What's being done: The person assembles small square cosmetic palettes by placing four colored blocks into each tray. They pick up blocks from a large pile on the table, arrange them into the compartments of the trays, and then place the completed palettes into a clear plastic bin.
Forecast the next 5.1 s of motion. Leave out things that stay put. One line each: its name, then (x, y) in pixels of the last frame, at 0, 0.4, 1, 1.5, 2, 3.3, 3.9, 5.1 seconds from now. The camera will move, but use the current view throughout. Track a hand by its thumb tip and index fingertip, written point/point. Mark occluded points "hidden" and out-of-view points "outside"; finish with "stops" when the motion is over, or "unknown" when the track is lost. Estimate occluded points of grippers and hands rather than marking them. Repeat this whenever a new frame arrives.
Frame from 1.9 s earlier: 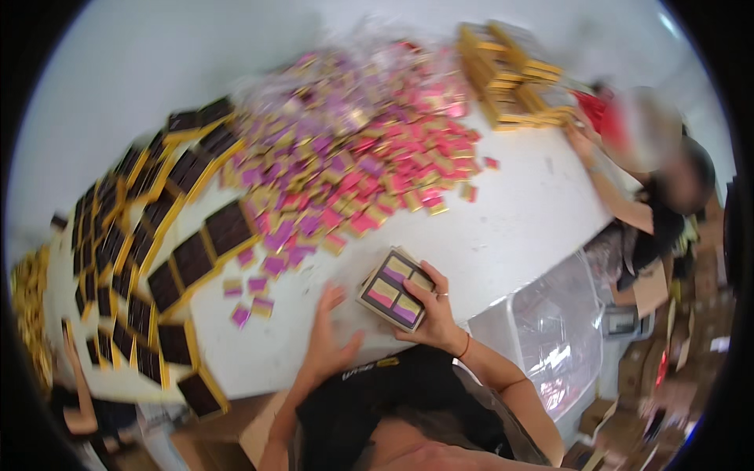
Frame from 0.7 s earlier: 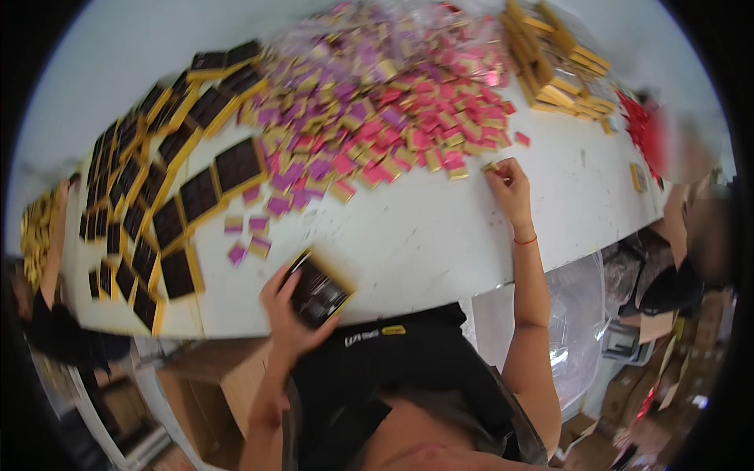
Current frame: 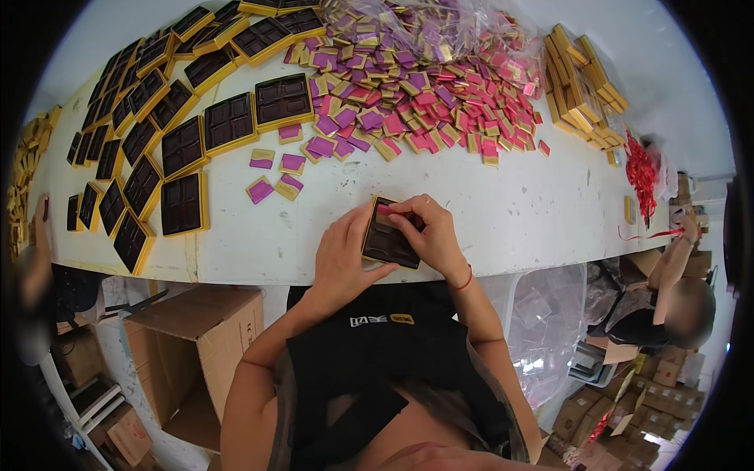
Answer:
gold tray with four dark compartments: (392, 233) (391, 241) (391, 241) (401, 244) (402, 249) (398, 236) stops
purple and gold block: hidden (324, 146) (414, 196) (419, 226) stops
pink and gold block: hidden hidden hidden hidden (440, 137) (392, 246) (412, 248) (420, 249)
left hand: (393, 268)/(367, 205) (332, 182)/(330, 149) (393, 210)/(389, 195) (385, 273)/(388, 218) (404, 287)/(413, 235) (385, 245)/(396, 232) (409, 265)/(420, 243) (381, 242)/(375, 225)
right hand: (395, 219)/(393, 210) (392, 225)/(390, 218) (408, 214)/(404, 184) (420, 233)/(418, 222) (432, 153)/(436, 140) (432, 247)/(442, 218) (442, 227)/(455, 179) (428, 244)/(436, 211)

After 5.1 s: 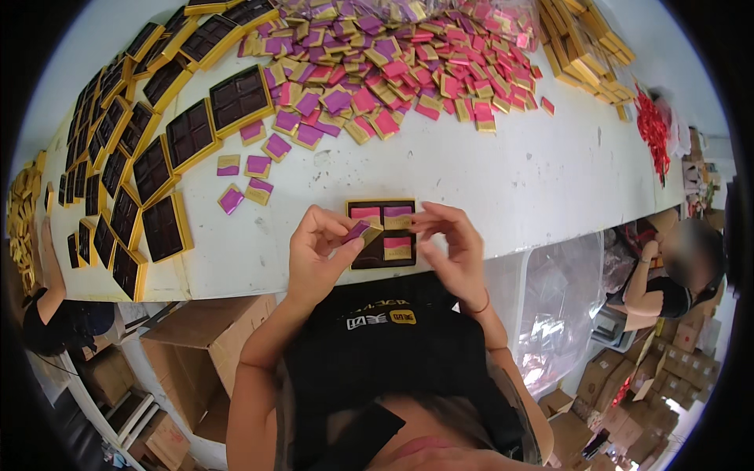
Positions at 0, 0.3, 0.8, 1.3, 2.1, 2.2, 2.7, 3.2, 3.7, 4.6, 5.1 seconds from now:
gold tray with four dark compartments: (382, 234) (382, 234) (382, 234) (382, 234) (399, 223) (398, 223) (600, 73) (574, 28) hidden hidden hidden
pink and gold block: (365, 215) (365, 215) (365, 215) (365, 215) (388, 211) (384, 213) (594, 61) hidden hidden hidden hidden
purple and gold block: (398, 217) (398, 217) (398, 217) (398, 217) (411, 199) (411, 199) (612, 65) hidden hidden hidden hidden
pink and gold block: (397, 247) (397, 247) (397, 247) (397, 247) (549, 133) (562, 123) (607, 86) hidden hidden hidden hidden
purple and gold block: (362, 233) (381, 244) (399, 233) (399, 233) (385, 238) (389, 238) (595, 79) hidden hidden hidden hidden
clear square plastic lid: hidden hidden hidden (562, 311) (401, 223) (399, 224) (598, 75) (574, 29) hidden hidden hidden
gold tray with four dark compartments: (191, 134) (191, 134) (191, 134) (191, 134) (191, 134) (191, 134) (191, 134) (191, 134) (184, 117) (353, 178) (431, 207)
left hand: (365, 238)/(356, 221) (360, 249)/(356, 243) (340, 257)/(351, 231) (365, 265)/(340, 184) (387, 268)/(363, 190) (392, 266)/(362, 192) (379, 236)/(368, 191) (311, 202)/(301, 176) (193, 137)/(185, 89) (367, 235)/(331, 163) (397, 235)/(435, 205)
right hand: (419, 234)/(422, 199) (471, 232)/(473, 219) (533, 277)/(559, 283) (564, 290)/(578, 291) (408, 238)/(410, 200) (388, 266)/(406, 206) (569, 83)/(604, 77) (573, 40)/(592, 29) (472, 267)/(479, 259) (463, 242)/(457, 242) (520, 265)/(510, 261)

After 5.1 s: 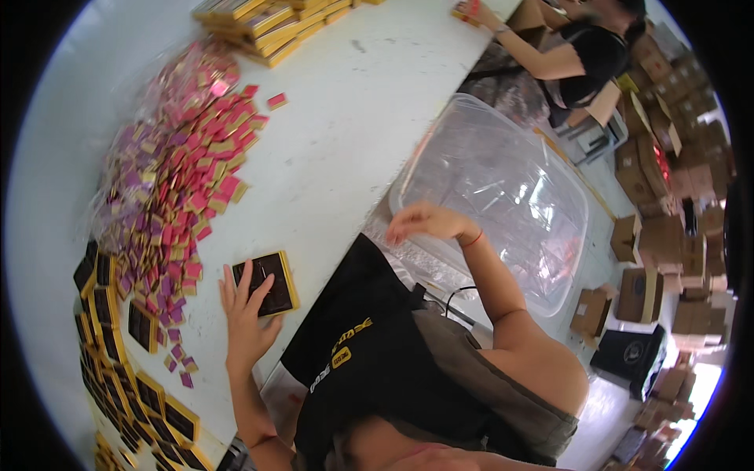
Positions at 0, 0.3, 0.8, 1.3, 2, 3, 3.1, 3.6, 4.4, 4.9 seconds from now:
gold tray with four dark compartments: (265, 284) (273, 290) (270, 288) (270, 288) (270, 288) (271, 292) (272, 293) (269, 295) (254, 299) (254, 299)
pink and gold block: hidden hidden (200, 270) (246, 257) (241, 270) (249, 305) (250, 305) (224, 314) (252, 315) (219, 321)
pink and gold block: hidden hidden (236, 187) (236, 187) (243, 175) (268, 276) (269, 277) (266, 280) (249, 283) (249, 283)
purple and gold block: hidden hidden hidden (199, 258) (199, 258) (199, 258) (199, 258) (199, 258) (199, 258) (244, 290)
clear square plastic lid: hidden hidden (478, 161) (301, 196) (265, 202) stops
left hand: (273, 318)/(266, 280) (303, 316)/(272, 274) (224, 282)/(203, 268) (227, 273)/(219, 266) (252, 277)/(240, 265) (283, 319)/(266, 315) (285, 318)/(268, 315) (266, 325)/(250, 328) (301, 327)/(283, 310) (262, 325)/(235, 306)
right hand: (400, 228)/(392, 232) (450, 158)/(469, 134) (477, 164)/(480, 150) (307, 173)/(301, 158) (243, 186)/(241, 173) (302, 296)/(270, 272) (308, 303)/(271, 276) (300, 316)/(265, 277) (223, 250)/(206, 237) (261, 280)/(245, 276)

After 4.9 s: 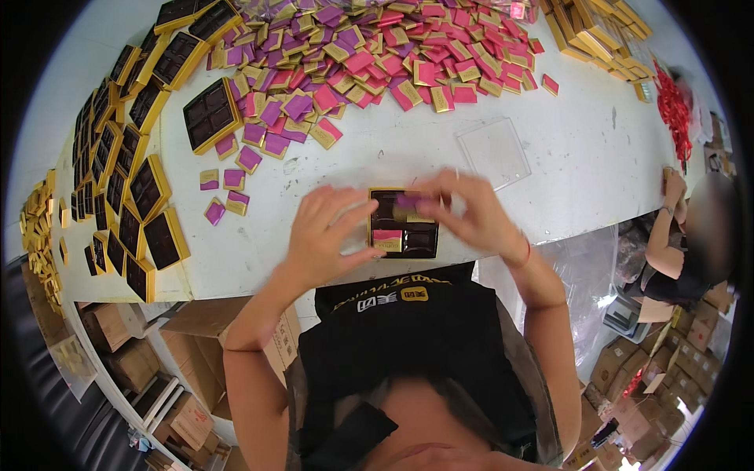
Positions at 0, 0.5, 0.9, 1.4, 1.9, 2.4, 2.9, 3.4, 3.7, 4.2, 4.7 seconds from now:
gold tray with four dark compartments: (404, 224) (404, 224) (404, 224) (404, 224) (404, 224) (414, 222) (418, 231) (638, 38) outside hidden hidden
pink and gold block: (388, 240) (388, 240) (388, 240) (388, 240) (388, 240) (388, 240) (423, 244) (632, 41) hidden hidden hidden
pink and gold block: (421, 211) (421, 211) (421, 211) (421, 211) (421, 211) (535, 125) (612, 67) (649, 37) hidden hidden hidden
purple and gold block: (409, 206) (416, 241) (417, 242) (422, 237) (422, 237) (526, 153) (599, 88) (636, 51) hidden hidden hidden
purple and gold block: hidden hidden (309, 123) (405, 204) (401, 208) (401, 208) (424, 208) (634, 23) hidden hidden hidden
clear square plastic lid: (492, 155) (492, 155) (492, 155) (492, 155) (491, 157) (411, 222) (418, 231) (637, 38) outside hidden hidden
left hand: (372, 237)/(370, 203) (310, 136)/(279, 105) (311, 130)/(311, 121) (380, 202)/(390, 191) (394, 264)/(376, 192) (407, 254)/(387, 186) (401, 265)/(385, 195) (381, 223)/(366, 178) (374, 220)/(369, 193) (359, 213)/(361, 191) (426, 229)/(434, 216)
right hand: (421, 207)/(412, 189) (431, 246)/(418, 233) (423, 262)/(420, 238) (431, 252)/(434, 220) (494, 197)/(484, 126) (421, 257)/(394, 211) (426, 262)/(395, 217) (607, 30)/(638, 34) outside (625, 116)/(664, 119) (575, 349)/(570, 367)

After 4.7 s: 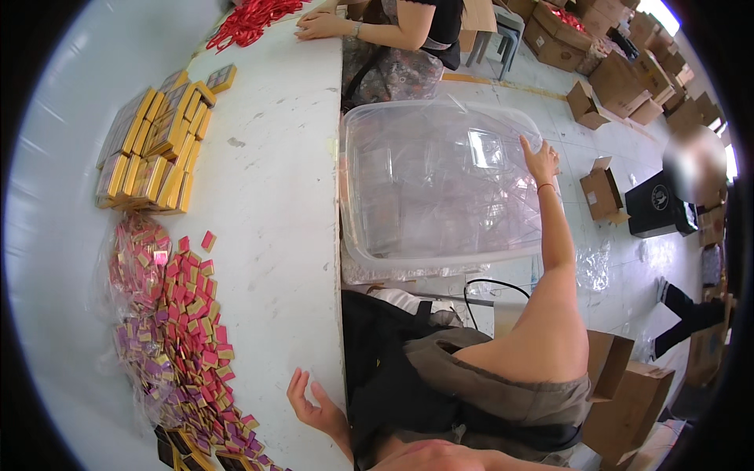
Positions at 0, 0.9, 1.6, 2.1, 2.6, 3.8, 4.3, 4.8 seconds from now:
bunch of clear plastic lids: hidden (490, 193) (472, 199) (467, 193) (469, 215) (484, 207) (329, 224) (122, 331)
left hand: (313, 385)/(305, 377) (462, 160)/(441, 176) (446, 204)/(440, 206) (455, 185)/(447, 186) (432, 220)/(425, 217) (477, 208)/(443, 192) (323, 253)/(270, 223) (122, 348)/(120, 363)
right hand: (514, 138)/(539, 136) (510, 164)/(519, 158) (512, 179)/(539, 144) (490, 189)/(486, 170) (515, 235)/(525, 185) (510, 208)/(502, 193) (373, 212)/(347, 181) (123, 314)/(114, 289)

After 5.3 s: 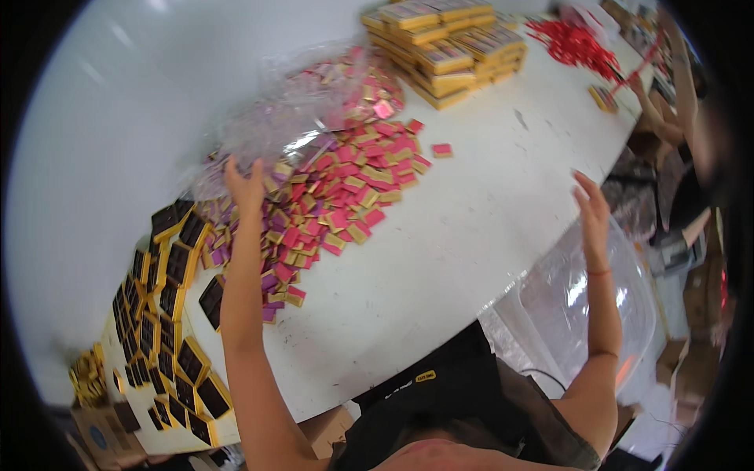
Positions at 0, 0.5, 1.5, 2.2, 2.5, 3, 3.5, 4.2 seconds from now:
bunch of clear plastic lids: hidden hidden (578, 315) (585, 308) (591, 308) (629, 290) (667, 281) (346, 47)
left hand: (260, 160)/(231, 155) (507, 221)/(515, 191) (573, 313)/(547, 275) (577, 331)/(566, 277) (583, 346)/(580, 286) (619, 339)/(626, 269) (641, 344)/(666, 266) (382, 88)/(275, 17)
right hand: (574, 193)/(574, 176) (629, 329)/(635, 342) (608, 324)/(597, 314) (602, 314)/(587, 297) (609, 329)/(604, 295) (647, 323)/(645, 285) (677, 335)/(681, 280) (405, 14)/(345, 7)

